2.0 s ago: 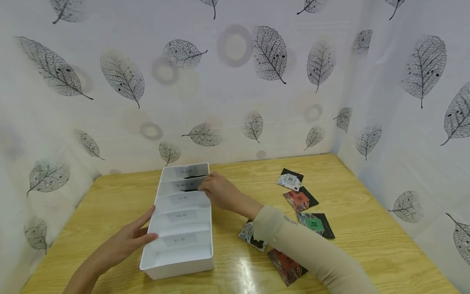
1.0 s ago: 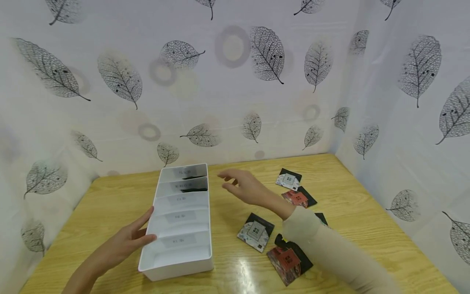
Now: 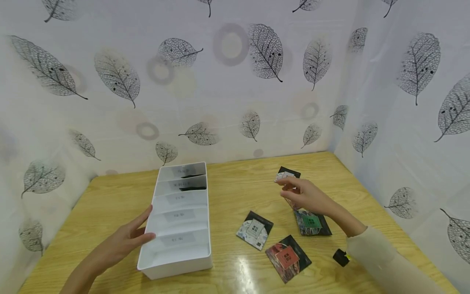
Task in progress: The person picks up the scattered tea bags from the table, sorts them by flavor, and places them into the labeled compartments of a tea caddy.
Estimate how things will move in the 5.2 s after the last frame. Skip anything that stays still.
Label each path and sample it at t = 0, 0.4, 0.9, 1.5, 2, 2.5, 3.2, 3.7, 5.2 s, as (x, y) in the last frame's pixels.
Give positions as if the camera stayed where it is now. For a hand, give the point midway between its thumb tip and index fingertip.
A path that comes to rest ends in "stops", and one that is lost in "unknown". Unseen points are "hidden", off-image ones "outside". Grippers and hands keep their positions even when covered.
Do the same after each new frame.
green and black tea bag: (312, 223) (312, 223) (311, 222) (315, 230) (315, 232) (317, 230) (296, 209) (279, 209) (183, 221)
right hand: (278, 188) (294, 203) (303, 222) (308, 225) (311, 222) (316, 216) (301, 199) (284, 197) (191, 224)

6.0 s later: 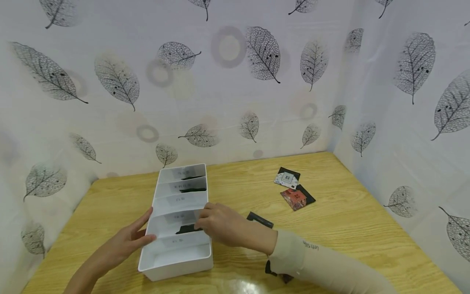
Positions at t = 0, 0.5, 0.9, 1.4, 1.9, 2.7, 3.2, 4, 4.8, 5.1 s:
white and black tea bag: (259, 220) (259, 220) (259, 220) (259, 220) (251, 231) (251, 227) (252, 227) (254, 225) (252, 212) (250, 209)
right hand: (199, 229) (201, 221) (221, 207) (242, 216) (248, 232) (250, 221) (253, 218) (252, 218) (256, 202) (255, 199)

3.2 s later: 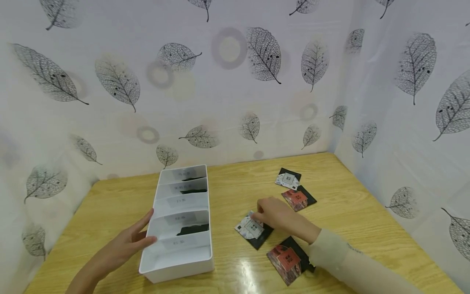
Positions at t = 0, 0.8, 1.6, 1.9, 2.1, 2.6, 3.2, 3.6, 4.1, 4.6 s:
white and black tea bag: (254, 229) (255, 227) (253, 214) (252, 211) (251, 210) (220, 191) (184, 198) (186, 210) (187, 210) (192, 209)
right hand: (255, 219) (253, 219) (257, 203) (256, 200) (255, 199) (227, 182) (190, 196) (194, 211) (198, 210) (205, 199)

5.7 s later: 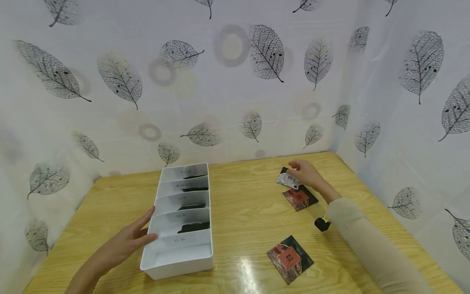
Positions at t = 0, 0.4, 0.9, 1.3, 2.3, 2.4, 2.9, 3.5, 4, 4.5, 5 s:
white and black tea bag: (289, 179) (287, 178) (284, 176) (285, 177) (289, 179) (289, 179) (290, 174) (281, 175) (261, 180) (243, 185) (210, 185)
right hand: (288, 168) (290, 179) (287, 177) (287, 174) (284, 174) (285, 173) (293, 166) (286, 166) (266, 170) (247, 174) (217, 176)

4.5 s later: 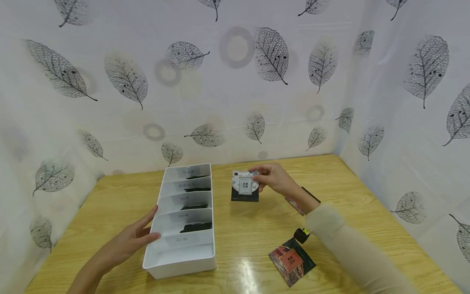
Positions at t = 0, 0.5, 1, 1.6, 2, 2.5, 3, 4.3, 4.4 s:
white and black tea bag: (245, 186) (213, 185) (191, 205) (192, 206) stops
right hand: (250, 175) (220, 177) (201, 203) (205, 207) (205, 205) (202, 207) (213, 198) (298, 189) (298, 192)

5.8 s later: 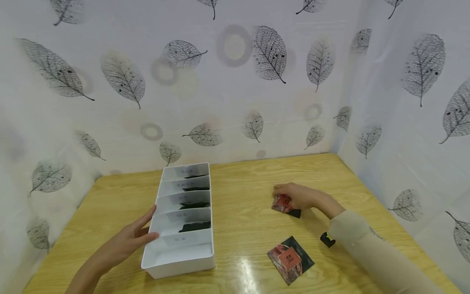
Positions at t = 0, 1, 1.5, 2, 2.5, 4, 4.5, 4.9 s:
red and black tea bag: (286, 204) (287, 206) (283, 199) (261, 201) (240, 210) (189, 255) (189, 253) (194, 253)
right hand: (281, 197) (287, 199) (287, 189) (268, 191) (247, 199) (199, 257) (202, 254) (237, 228)

